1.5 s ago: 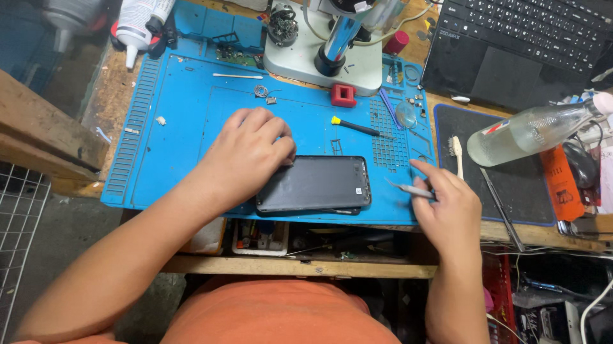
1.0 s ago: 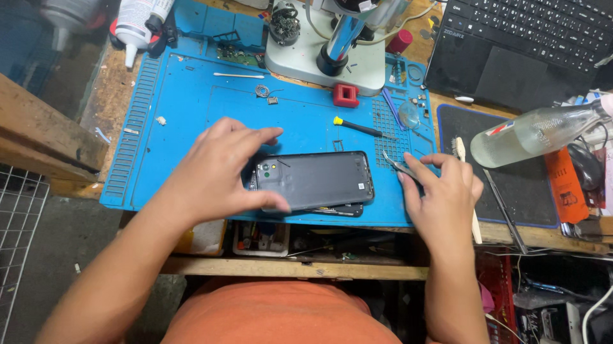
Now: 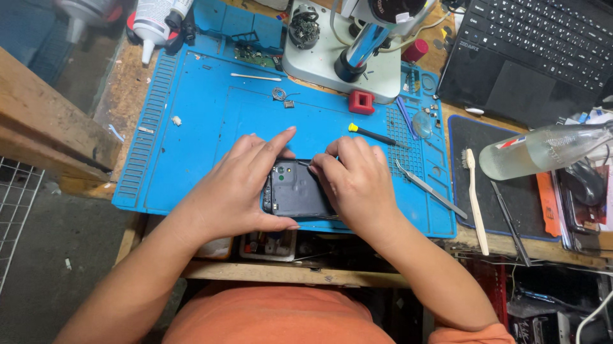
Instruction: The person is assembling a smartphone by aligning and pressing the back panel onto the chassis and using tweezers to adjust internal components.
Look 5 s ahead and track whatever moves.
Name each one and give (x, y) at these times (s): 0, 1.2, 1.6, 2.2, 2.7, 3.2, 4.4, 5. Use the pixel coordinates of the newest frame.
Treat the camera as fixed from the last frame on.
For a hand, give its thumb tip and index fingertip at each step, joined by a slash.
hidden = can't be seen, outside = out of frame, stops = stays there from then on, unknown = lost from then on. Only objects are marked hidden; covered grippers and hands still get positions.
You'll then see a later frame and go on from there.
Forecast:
thin phone side button strip: (306, 163) (305, 162) (312, 159) hidden hidden hidden (368, 78) hidden
left hand: (294, 230)/(292, 130) (297, 171)/(294, 159) (301, 167)/(298, 159) (297, 167)/(299, 160) (297, 167)/(297, 161) (289, 173)/(297, 163) stops
right hand: (312, 170)/(318, 165) (321, 174)/(311, 160) (324, 176)/(315, 160) (373, 154)/(372, 140) (446, 128)/(451, 122) (446, 136)/(449, 129) (374, 79)/(376, 72) (403, 95)/(396, 100)

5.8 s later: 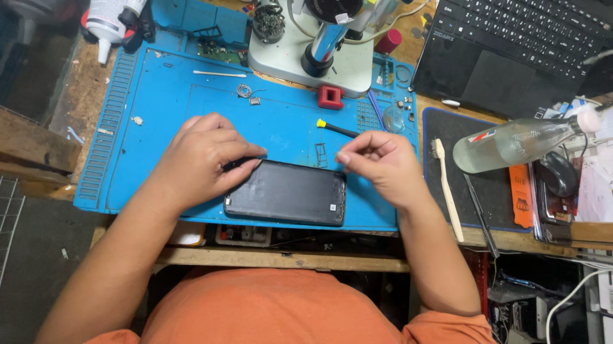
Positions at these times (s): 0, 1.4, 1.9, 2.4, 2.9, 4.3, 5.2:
left hand: (255, 166)/(260, 154) (255, 168)/(258, 158) (256, 169)/(260, 159) (258, 169)/(262, 159) (258, 170)/(263, 160) (262, 169)/(266, 160) (170, 13)/(173, 7)
right hand: (343, 155)/(344, 152) (286, 167)/(274, 147) (365, 82)/(367, 75) (348, 71)/(349, 66) (350, 71)/(350, 65) (423, 92)/(421, 83) (411, 93)/(411, 84)

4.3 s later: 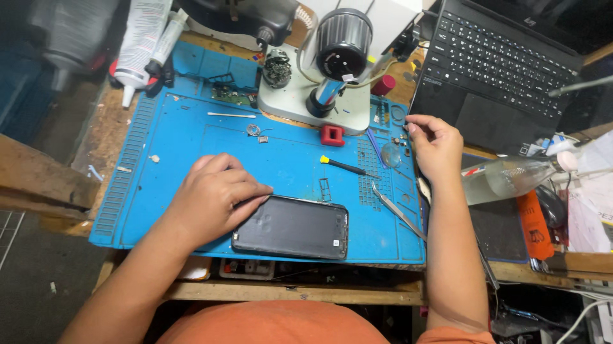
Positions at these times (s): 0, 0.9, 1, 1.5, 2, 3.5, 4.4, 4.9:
blue compartment lid: (242, 74) (242, 74) (242, 74) (242, 74) (244, 72) (237, 46) (239, 70) (239, 70)
left hand: (263, 201)/(266, 192) (180, 61)/(183, 55) (185, 48)/(188, 43) (227, 97)/(231, 67) (228, 87)/(232, 67) (196, 72)/(222, 49) (193, 42)/(212, 35) (172, 58)/(184, 50)
right hand: (410, 126)/(408, 117) (400, 127)/(399, 119) (399, 127)/(399, 119) (398, 126)/(399, 117) (397, 128)/(397, 119) (392, 129)/(392, 119) stops

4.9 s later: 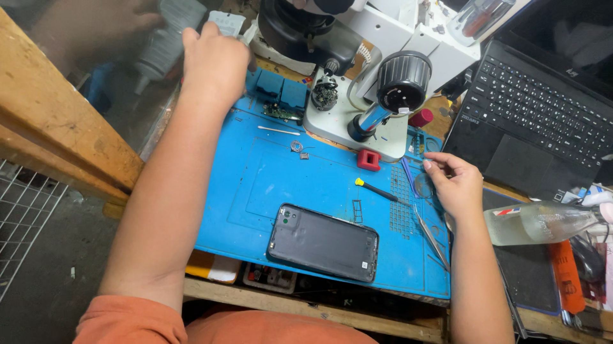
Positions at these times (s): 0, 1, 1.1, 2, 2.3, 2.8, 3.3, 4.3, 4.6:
small white syringe tube: hidden (248, 32) (250, 35) (249, 30) (246, 28) (248, 4) stops
left hand: (239, 77)/(249, 71) (238, 52)/(239, 46) (239, 52)/(238, 48) (246, 52)/(250, 51) (236, 63)/(238, 60) (241, 62)/(239, 58) (237, 66)/(236, 59) (235, 69)/(235, 63) (237, 64)/(236, 57)

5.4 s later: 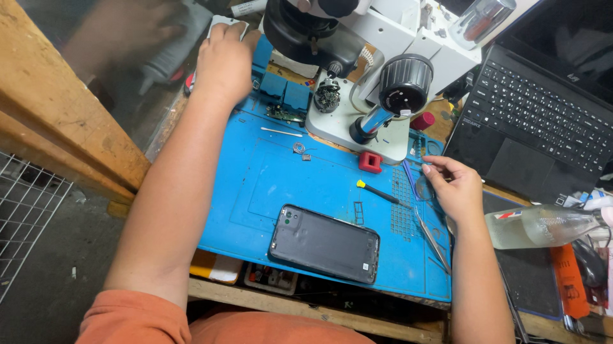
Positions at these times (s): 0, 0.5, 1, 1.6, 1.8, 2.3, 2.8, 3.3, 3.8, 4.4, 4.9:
clear round plastic cup: (424, 188) (424, 188) (424, 188) (424, 188) (424, 188) (424, 188) (424, 188) (424, 188) (440, 194) (479, 182) (448, 207)
left hand: (242, 64)/(257, 33) (241, 62)/(255, 23) (248, 52)/(256, 49) (251, 73)/(253, 80) (250, 98)/(256, 83) (273, 88)/(266, 80) (318, 123)/(302, 116) (322, 128)/(317, 122) stops
right hand: (424, 167)/(425, 158) (422, 169)/(423, 160) (423, 168)/(424, 159) (423, 171)/(424, 161) (424, 170)/(425, 159) (430, 164)/(434, 164) (459, 144)/(460, 137) (434, 173)/(440, 165) (434, 193)/(435, 179) (488, 179)/(490, 169) (429, 200)/(436, 193)

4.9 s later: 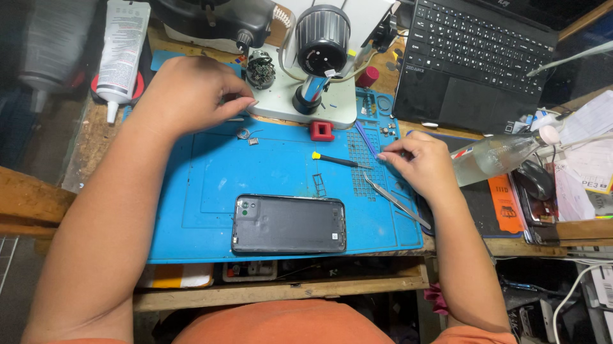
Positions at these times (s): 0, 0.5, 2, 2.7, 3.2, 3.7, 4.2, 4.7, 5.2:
clear round plastic cup: (402, 158) hidden hidden (379, 161) stops
thin phone side button strip: hidden (331, 106) (334, 163) (288, 198) (288, 195) (280, 195) stops
left hand: (247, 102)/(243, 98) (252, 114)/(249, 108) (259, 127)/(255, 121) (267, 203)/(272, 193) (269, 197)/(272, 193) (268, 199)/(274, 194) (272, 203)/(276, 196) stops
right hand: (381, 156)/(387, 147) (340, 111)/(336, 103) (341, 166)/(343, 161) (302, 213)/(302, 205) (300, 208)/(303, 201) (285, 204)/(290, 199) (287, 206)/(291, 201) (288, 207)/(289, 201) (291, 205)/(290, 195)

